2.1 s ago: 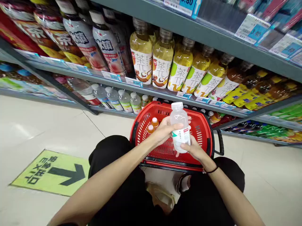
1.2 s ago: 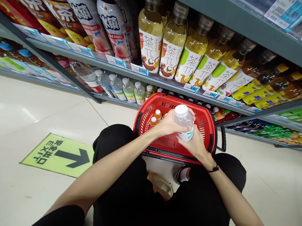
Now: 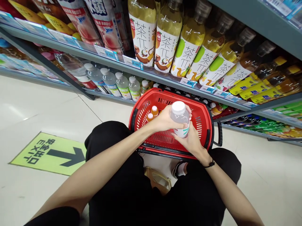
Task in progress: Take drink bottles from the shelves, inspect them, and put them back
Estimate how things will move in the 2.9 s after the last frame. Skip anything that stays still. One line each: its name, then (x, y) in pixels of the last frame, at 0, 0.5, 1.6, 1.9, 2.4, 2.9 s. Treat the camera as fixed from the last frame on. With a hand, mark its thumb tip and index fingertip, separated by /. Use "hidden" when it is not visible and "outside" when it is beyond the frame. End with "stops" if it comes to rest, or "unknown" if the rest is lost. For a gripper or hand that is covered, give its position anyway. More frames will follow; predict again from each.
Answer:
left hand: (188, 129)/(190, 115) (189, 128)/(189, 115) (189, 127)/(189, 115) (190, 125)/(189, 112) (184, 105)/(186, 104) (186, 106)/(187, 106)
right hand: (173, 133)/(182, 119) (172, 134)/(183, 118) (173, 134)/(182, 119) (171, 135)/(180, 120) (181, 134)/(176, 127) (192, 126)/(177, 128)

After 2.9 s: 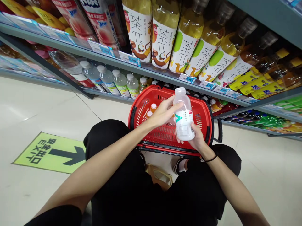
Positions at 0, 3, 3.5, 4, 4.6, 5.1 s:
cloudy white drink bottle with white and teal label: hidden hidden hidden hidden (211, 86) (184, 108)
left hand: (185, 102)/(186, 102) (168, 118)/(168, 116) (162, 113)/(165, 112) (163, 117)/(165, 115) (180, 89)/(188, 93) (193, 107)/(187, 93)

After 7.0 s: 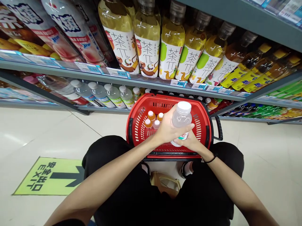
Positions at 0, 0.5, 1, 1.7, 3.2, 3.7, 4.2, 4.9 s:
left hand: (194, 128)/(187, 112) (194, 128)/(188, 111) (193, 129)/(187, 111) (193, 128)/(186, 112) (195, 128)/(187, 111) (194, 127)/(186, 111) (193, 126)/(186, 111) (179, 124)/(173, 121)
right hand: (172, 141)/(173, 121) (171, 143)/(172, 122) (171, 143)/(172, 123) (171, 143)/(172, 123) (171, 143)/(171, 125) (171, 143)/(171, 129) (171, 143)/(171, 127) (175, 133)/(177, 124)

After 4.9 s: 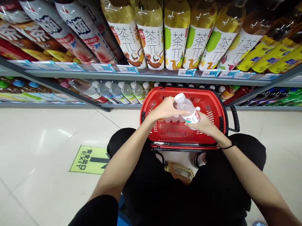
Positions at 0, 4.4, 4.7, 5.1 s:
left hand: (189, 114)/(182, 111) (166, 115)/(166, 117) (166, 113)/(166, 115) (177, 98)/(183, 102)

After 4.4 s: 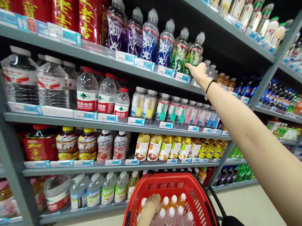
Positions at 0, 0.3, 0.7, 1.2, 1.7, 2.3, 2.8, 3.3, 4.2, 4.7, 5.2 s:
green-labelled sports drink bottle: (195, 55) (221, 45) (203, 138) (183, 198) (181, 195) (184, 197) stops
left hand: (161, 209)/(160, 214) (161, 207)/(160, 210) (173, 184)/(176, 187) (186, 192)/(178, 180) (182, 190)/(177, 178) (184, 186)/(181, 181) (183, 187)/(179, 182) (184, 188)/(181, 182) stops
right hand: (189, 63)/(193, 66) (209, 51)/(211, 54) (200, 145)/(198, 137) (181, 210)/(179, 197) (184, 193)/(173, 211) (184, 199)/(175, 218) (183, 201)/(176, 218) (183, 206)/(177, 217) (183, 205)/(177, 216) (183, 205)/(176, 214) (183, 201)/(176, 215)

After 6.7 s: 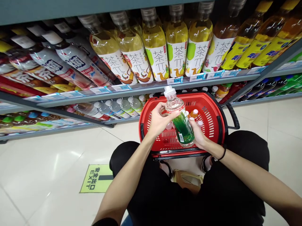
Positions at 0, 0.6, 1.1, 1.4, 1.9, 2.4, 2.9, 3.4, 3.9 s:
green-labelled sports drink bottle: (180, 118) (181, 122) (175, 117) (176, 121) (176, 119) (177, 119) (176, 118) (176, 115) (173, 122)
left hand: (179, 112)/(171, 108) (173, 110)/(170, 110) (167, 104)/(164, 107) (167, 107)/(168, 108) (167, 105)/(172, 106) (167, 104)/(171, 107) (168, 104)/(170, 108) (170, 105)/(168, 101) (167, 114)/(176, 103)
right hand: (187, 117)/(177, 120) (185, 123)/(178, 140) (186, 118)/(172, 132) (179, 140)/(172, 137) (178, 136)/(174, 134) (179, 135)/(175, 136) (179, 135)/(176, 136) (174, 135)/(176, 126) (174, 145)/(175, 133)

